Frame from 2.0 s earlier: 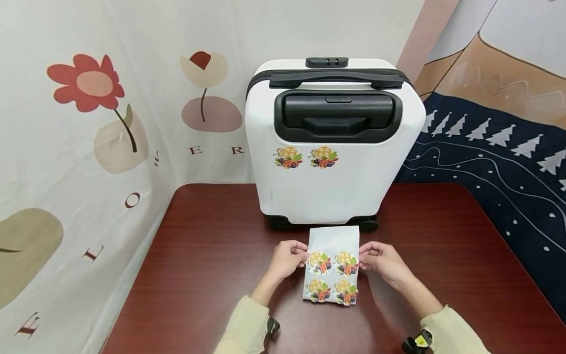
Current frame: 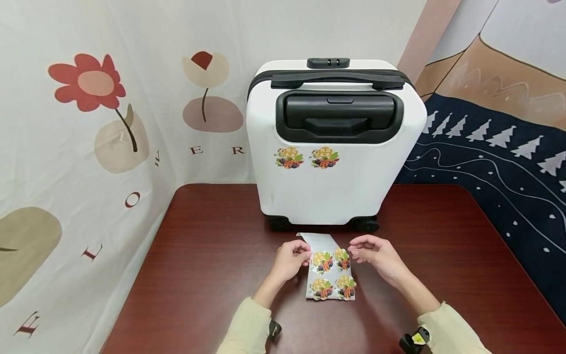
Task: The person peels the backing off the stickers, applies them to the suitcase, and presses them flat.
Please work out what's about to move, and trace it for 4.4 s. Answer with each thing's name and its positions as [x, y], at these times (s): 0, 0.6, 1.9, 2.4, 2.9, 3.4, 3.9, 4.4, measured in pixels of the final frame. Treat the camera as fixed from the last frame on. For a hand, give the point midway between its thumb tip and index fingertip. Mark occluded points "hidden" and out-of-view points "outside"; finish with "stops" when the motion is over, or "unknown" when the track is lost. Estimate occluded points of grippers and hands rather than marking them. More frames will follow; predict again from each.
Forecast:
right hand: [344, 249] [332, 255] [328, 260] [329, 261] [330, 262] [332, 261] stops

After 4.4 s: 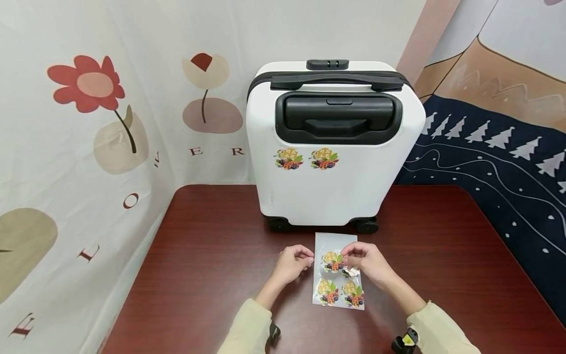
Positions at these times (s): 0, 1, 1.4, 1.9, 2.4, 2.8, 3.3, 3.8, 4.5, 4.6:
colorful fruit sticker: [333, 262] [332, 257] [332, 257] [333, 256] [333, 253] [334, 251] [332, 247] [334, 245] [335, 236] [335, 235]
left hand: [306, 260] [313, 261] [313, 261] [313, 258] [314, 253] [315, 251] [314, 248] [315, 246] [316, 237] [316, 236]
right hand: [334, 259] [334, 255] [335, 255] [335, 256] [335, 252] [336, 250] [337, 248] [337, 245] [338, 235] [338, 234]

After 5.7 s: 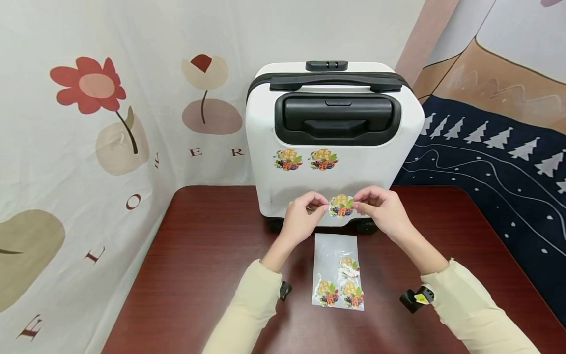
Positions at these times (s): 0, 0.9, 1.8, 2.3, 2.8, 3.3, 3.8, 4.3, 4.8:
colorful fruit sticker: [341, 206] [345, 192] [351, 178] [354, 171] [357, 166] [358, 163] stops
left hand: [320, 206] [324, 192] [330, 178] [333, 170] [335, 166] [336, 163] stops
right hand: [346, 203] [352, 190] [357, 177] [361, 168] [363, 163] stops

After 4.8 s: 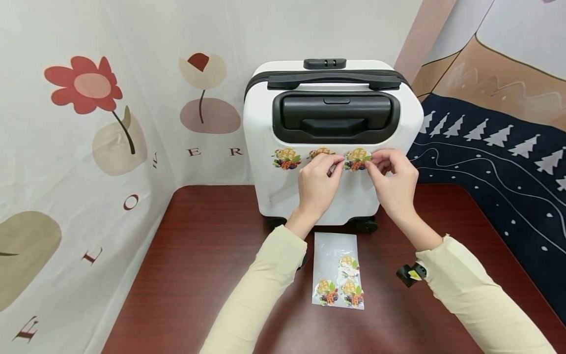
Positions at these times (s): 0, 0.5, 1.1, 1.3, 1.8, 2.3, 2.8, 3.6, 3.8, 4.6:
right hand: [364, 158] [364, 158] [366, 157] [365, 156] [365, 156] [367, 159] [364, 156] [349, 158] [349, 166] [351, 173]

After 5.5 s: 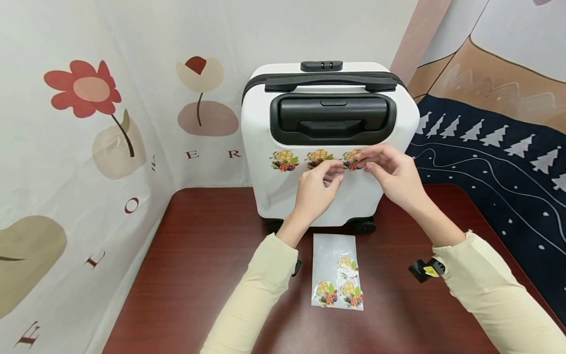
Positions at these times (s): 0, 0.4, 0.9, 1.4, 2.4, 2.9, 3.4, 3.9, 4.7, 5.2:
left hand: [336, 170] [336, 170] [337, 170] [337, 170] [335, 171] [329, 181] [324, 188] [321, 201] [310, 224] [306, 241]
right hand: [355, 158] [355, 168] [354, 172] [359, 156] [361, 168] [359, 175] [359, 181] [360, 190] [357, 229] [353, 248]

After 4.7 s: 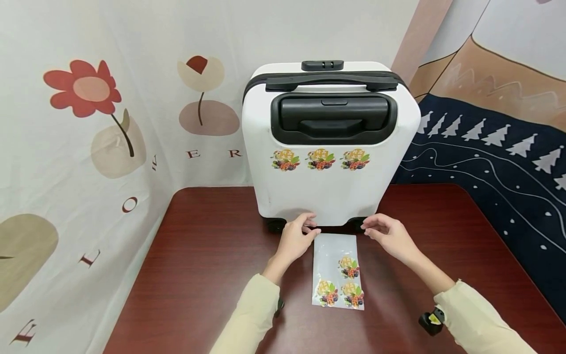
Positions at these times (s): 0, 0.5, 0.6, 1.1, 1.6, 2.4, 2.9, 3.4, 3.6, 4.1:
left hand: [311, 223] [306, 240] [306, 243] [305, 252] [305, 256] [306, 259] stops
right hand: [358, 228] [353, 248] [353, 251] [353, 263] stops

